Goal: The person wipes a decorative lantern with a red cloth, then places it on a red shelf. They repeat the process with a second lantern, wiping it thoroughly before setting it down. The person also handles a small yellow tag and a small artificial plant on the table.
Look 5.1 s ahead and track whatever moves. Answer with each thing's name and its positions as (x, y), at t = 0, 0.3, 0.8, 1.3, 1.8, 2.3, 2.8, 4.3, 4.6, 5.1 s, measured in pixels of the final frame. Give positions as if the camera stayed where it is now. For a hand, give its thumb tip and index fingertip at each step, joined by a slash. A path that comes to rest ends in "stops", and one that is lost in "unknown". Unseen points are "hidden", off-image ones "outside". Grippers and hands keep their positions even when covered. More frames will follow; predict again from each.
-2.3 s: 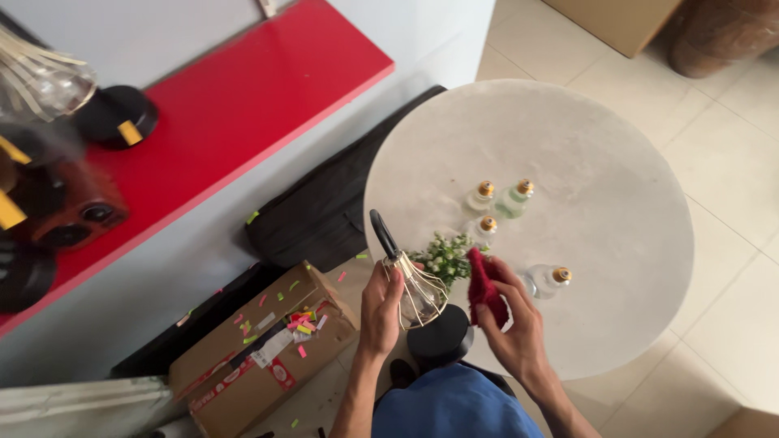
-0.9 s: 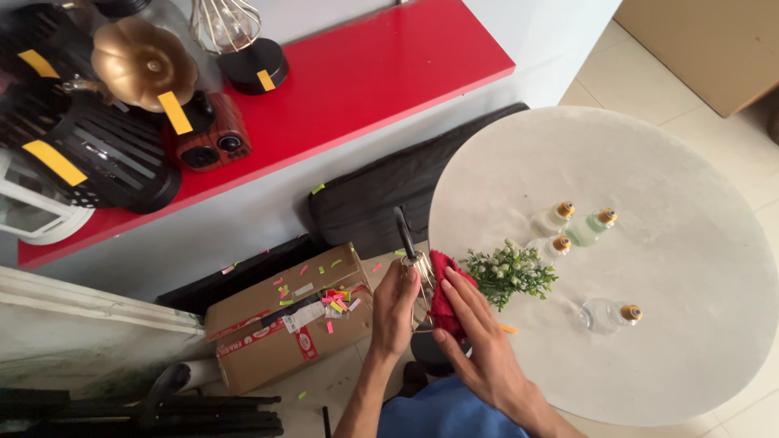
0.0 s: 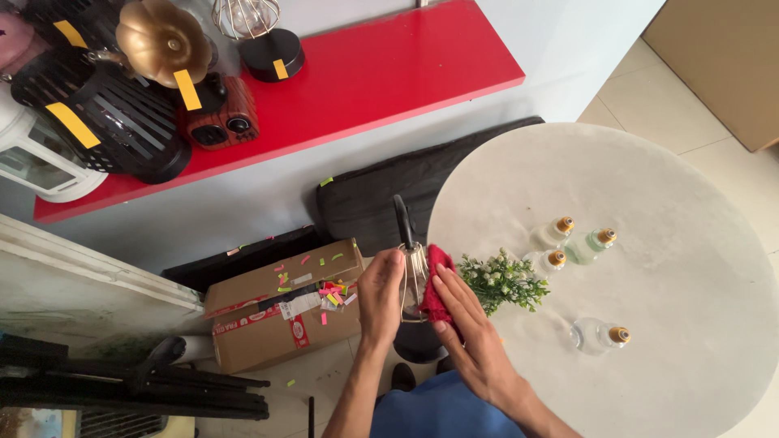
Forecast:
gold wire cage lamp with black curved arm and base: (414, 286) (419, 287) (425, 289) (424, 294) (421, 300) (414, 296) (421, 293) (444, 283) (430, 277) (434, 285)
red cloth: (436, 283) (444, 284) (441, 281) (439, 282) (444, 291) (440, 289) (448, 286) (477, 278) (469, 278) (463, 261)
left hand: (397, 255)/(410, 255) (401, 253)/(419, 259) (425, 266)/(428, 261) (414, 272)/(422, 259) (412, 272)/(415, 257) (401, 268)/(410, 255) (408, 264)/(419, 258) (427, 313)/(405, 252) (420, 313)/(391, 246) (434, 327)/(397, 253)
right hand: (435, 323)/(435, 276) (446, 338)/(441, 277) (441, 330)/(443, 265) (451, 317)/(440, 266) (450, 330)/(441, 276) (444, 331)/(437, 278) (435, 347)/(444, 278) (448, 311)/(474, 247) (458, 320)/(470, 261) (456, 304)/(471, 241)

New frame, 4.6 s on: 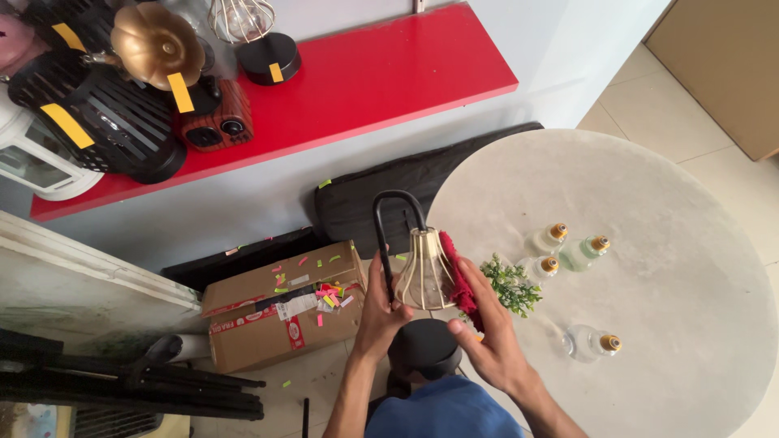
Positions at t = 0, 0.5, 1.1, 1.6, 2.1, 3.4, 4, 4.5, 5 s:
red cloth: (460, 280) (454, 263) (450, 263) (445, 264) (452, 260) (459, 269) (458, 259) (456, 266) (456, 255)
left hand: (410, 313)/(385, 246) (425, 327)/(391, 253) (420, 319)/(381, 251) (411, 303)/(381, 270) (430, 317)/(396, 276) (411, 296)/(398, 272) (424, 308)/(409, 280) (407, 287)/(397, 265) (417, 297)/(409, 272)
right hand: (448, 321)/(462, 263) (446, 305)/(462, 242) (441, 313)/(449, 254) (442, 308)/(443, 255) (441, 308)/(459, 241) (465, 290)/(452, 263) (445, 281)/(462, 230) (442, 301)/(448, 253) (434, 289)/(452, 235)

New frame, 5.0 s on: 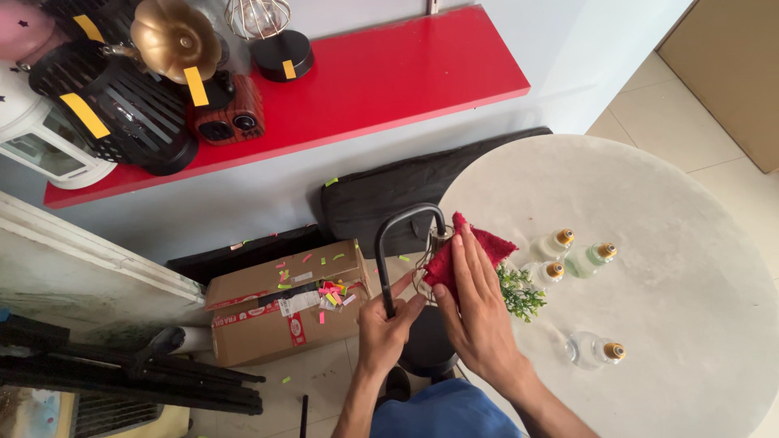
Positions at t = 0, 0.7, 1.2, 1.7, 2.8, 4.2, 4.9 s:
gold wire cage lamp with black curved arm and base: (428, 273) (425, 274) (418, 276) (418, 275) (429, 310) (424, 290) (434, 300)
red cloth: (463, 254) (461, 245) (453, 257) (447, 261) (468, 301) (457, 284) (455, 282)
left hand: (421, 296)/(414, 271) (418, 300)/(412, 276) (411, 297)/(409, 269) (414, 301)/(413, 273) (397, 288)/(418, 299) (447, 329)/(418, 265) (415, 323)/(423, 275)
right hand: (440, 289)/(460, 235) (442, 282)/(447, 237) (433, 304)/(419, 264) (426, 312)/(408, 274) (456, 290)/(437, 269) (455, 277)/(453, 244) (456, 275)/(436, 251)

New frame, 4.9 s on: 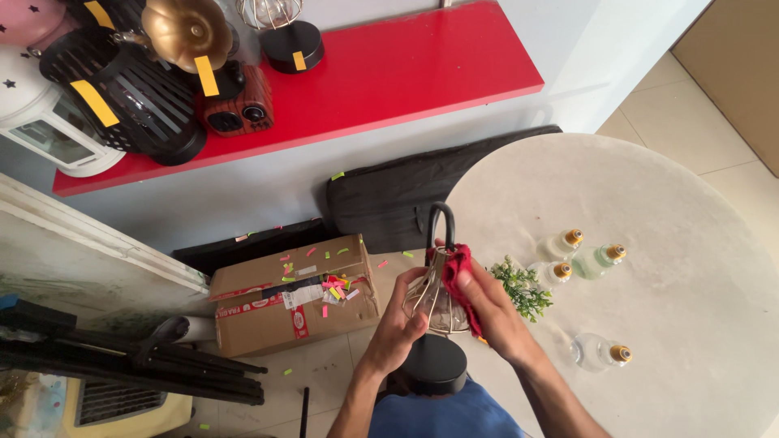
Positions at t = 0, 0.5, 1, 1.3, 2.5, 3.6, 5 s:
gold wire cage lamp with black curved arm and base: (438, 298) (451, 301) (437, 292) (432, 290) (420, 280) (430, 294) (426, 286)
red cloth: (460, 280) (481, 275) (469, 277) (467, 294) (459, 293) (465, 289) (467, 295)
left hand: (419, 321)/(427, 272) (436, 331)/(431, 274) (456, 333)/(421, 268) (435, 326)/(412, 263) (436, 316)/(403, 261) (450, 316)/(429, 268) (441, 293)/(412, 251)
right hand: (461, 273)/(441, 249) (464, 273)/(459, 260) (460, 276)/(448, 258) (468, 280)/(435, 265) (463, 289)/(439, 276) (479, 290)/(455, 280) (484, 304)/(450, 275)

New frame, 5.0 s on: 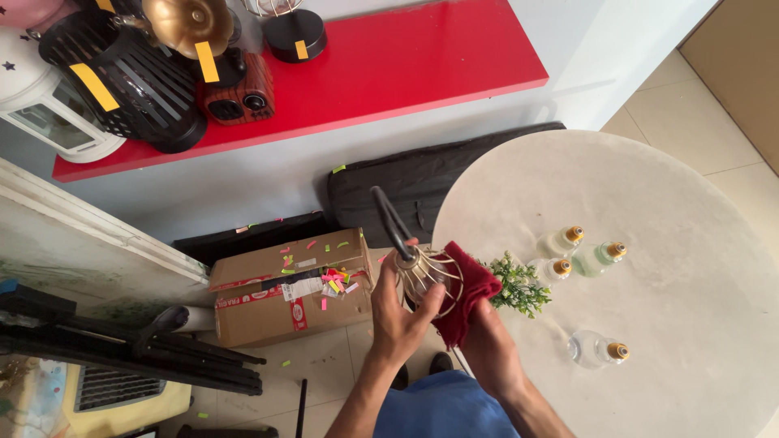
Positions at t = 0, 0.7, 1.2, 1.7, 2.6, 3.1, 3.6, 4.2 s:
gold wire cage lamp with black curved arm and base: (426, 279) (428, 279) (427, 277) (423, 268) (437, 275) (445, 278) (444, 281) (437, 260)
red cloth: (467, 290) (471, 282) (470, 280) (458, 282) (475, 280) (484, 276) (481, 273) (473, 280)
left hand: (441, 287)/(413, 244) (444, 291)/(417, 252) (426, 282)/(408, 245) (421, 274)/(400, 242) (440, 277)/(419, 245) (422, 304)/(404, 300) (404, 288)/(393, 271) (377, 277)/(383, 264)
right hand: (484, 298)/(450, 269) (479, 301)/(453, 273) (474, 295)/(452, 268) (455, 302)/(444, 275) (462, 288)/(451, 268) (462, 289)/(455, 266) (450, 297)/(455, 294) (475, 302)/(470, 276)

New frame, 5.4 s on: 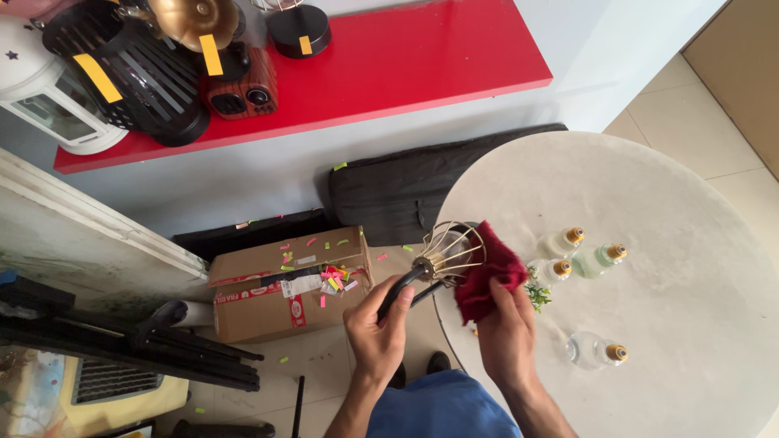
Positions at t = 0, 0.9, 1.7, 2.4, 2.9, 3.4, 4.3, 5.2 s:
gold wire cage lamp with black curved arm and base: (446, 258) (423, 288) (438, 311) (437, 312) (439, 316) (437, 310) (440, 317) (437, 325)
red cloth: (491, 273) (440, 273) (459, 300) (468, 290) (469, 267) (472, 258) (476, 268) (463, 301)
left hand: (408, 288)/(405, 275) (408, 289)/(415, 296) (427, 292)/(410, 252) (403, 290)/(412, 292) (418, 294)/(418, 297) (421, 288)/(422, 291) (430, 295)/(428, 299) (443, 305)/(433, 308)
right hand: (498, 280)/(483, 259) (442, 307)/(433, 263) (463, 290)/(462, 266) (476, 273)/(473, 258) (455, 287)/(468, 240) (472, 274)/(471, 232) (458, 290)/(459, 255) (460, 314)/(459, 288)

